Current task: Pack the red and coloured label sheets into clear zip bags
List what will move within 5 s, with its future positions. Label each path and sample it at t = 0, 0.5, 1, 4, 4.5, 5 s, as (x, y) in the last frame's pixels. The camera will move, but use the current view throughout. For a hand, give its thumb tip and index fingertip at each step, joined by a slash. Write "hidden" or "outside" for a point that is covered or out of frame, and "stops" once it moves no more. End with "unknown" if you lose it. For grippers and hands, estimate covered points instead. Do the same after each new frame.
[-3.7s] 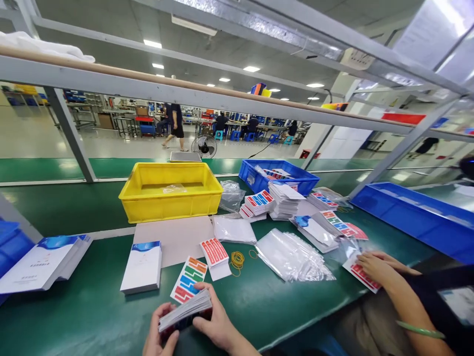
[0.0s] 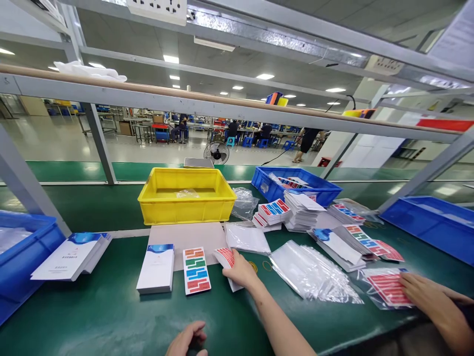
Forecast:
stack of red label sheets: (228, 264) (204, 316) (208, 323) (225, 260) stops
thick stack of coloured label sheets: (274, 211) (274, 211) (274, 211) hidden hidden (313, 233)
right hand: (228, 272)/(231, 250) (214, 323)/(208, 311) (216, 338)/(210, 308) unknown

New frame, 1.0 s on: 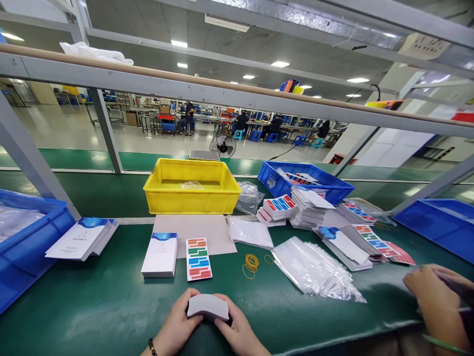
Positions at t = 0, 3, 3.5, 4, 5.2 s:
stack of red label sheets: (208, 307) (227, 251) stops
thick stack of coloured label sheets: (281, 206) hidden hidden (328, 226) (283, 298)

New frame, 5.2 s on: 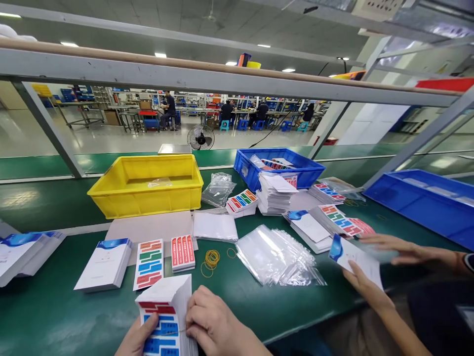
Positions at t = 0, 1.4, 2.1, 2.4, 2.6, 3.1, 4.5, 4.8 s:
thick stack of coloured label sheets: (167, 321) (118, 314) (133, 331) (165, 325) (164, 319) (171, 320) (147, 255) (148, 254)
yellow rubber band: (180, 329) (216, 247) hidden hidden hidden hidden hidden hidden
left hand: (165, 309)/(167, 304) (123, 297)/(141, 304) (149, 317)/(170, 336) (146, 303)/(167, 294) (157, 340)/(161, 285) (162, 336)/(166, 289) (142, 261)/(135, 245) (141, 267)/(137, 252)
right hand: (190, 330)/(187, 335) (214, 249)/(217, 235) (161, 330)/(149, 299) (179, 317)/(179, 296) (172, 334)/(174, 301) (169, 350)/(185, 293) (157, 293)/(158, 260) (158, 281)/(150, 262)

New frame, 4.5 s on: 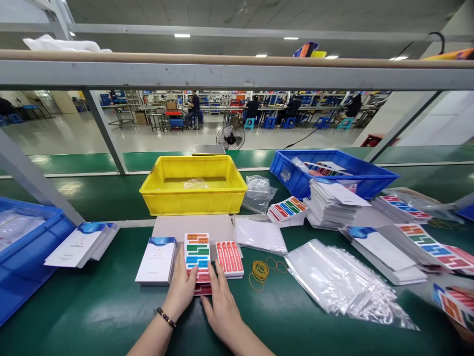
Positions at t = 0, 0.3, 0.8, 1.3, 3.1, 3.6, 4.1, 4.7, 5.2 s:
bundle of clear zip bags: (260, 235) (260, 235) (260, 235) (260, 235) (259, 232) (265, 299) (223, 342) (216, 329) (211, 317)
clear plastic outer wrapper: (260, 235) (260, 235) (260, 235) (260, 235) (259, 232) (265, 299) (223, 337) (214, 323) (211, 314)
left hand: (195, 264)/(184, 245) (194, 269)/(186, 252) (156, 275)/(149, 255) (149, 276)/(142, 266) unknown
right hand: (208, 297)/(208, 264) (207, 285)/(199, 264) (207, 290)/(205, 266) (225, 276)/(227, 252) (249, 229)/(251, 228) (295, 263)/(278, 253) (240, 347)/(239, 341) (230, 336)/outside outside

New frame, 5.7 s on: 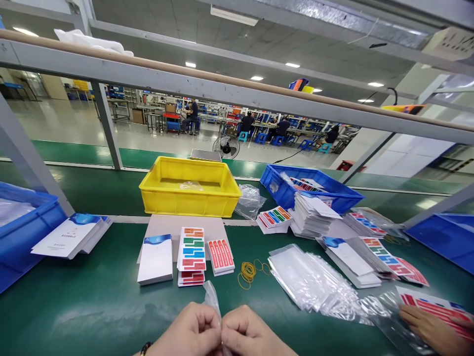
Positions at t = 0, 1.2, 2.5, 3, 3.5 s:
bundle of clear zip bags: (213, 305) (215, 304) (233, 322) (240, 317) (228, 308)
clear plastic outer wrapper: (213, 300) (212, 301) (227, 319) (214, 309) (231, 295)
right hand: (217, 334)/outside (221, 332)/outside (258, 311)/(283, 335) (256, 313)/(290, 339) (275, 293)/(279, 301)

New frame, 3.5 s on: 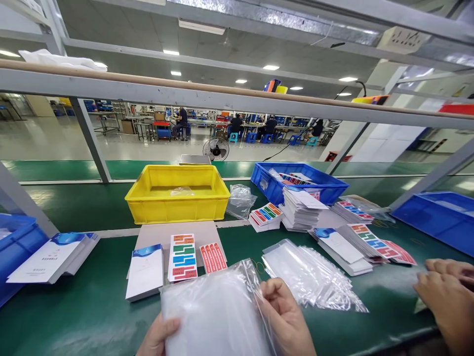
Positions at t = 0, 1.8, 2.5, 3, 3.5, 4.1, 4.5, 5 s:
bundle of clear zip bags: (215, 316) (271, 304) (277, 317) (266, 339) (243, 333) (219, 326) (220, 324) (218, 330)
clear plastic outer wrapper: (226, 302) (219, 195) (245, 203) stops
left hand: (180, 323)/(193, 300) (214, 180)/(215, 182) (276, 232)/(272, 225) (228, 279)/(259, 294) outside/(211, 296) (181, 352)/(198, 322) outside/(191, 334) outside/(188, 314)
right hand: (258, 295)/(264, 303) (390, 314)/(381, 303) (307, 331)/(308, 315) outside unknown

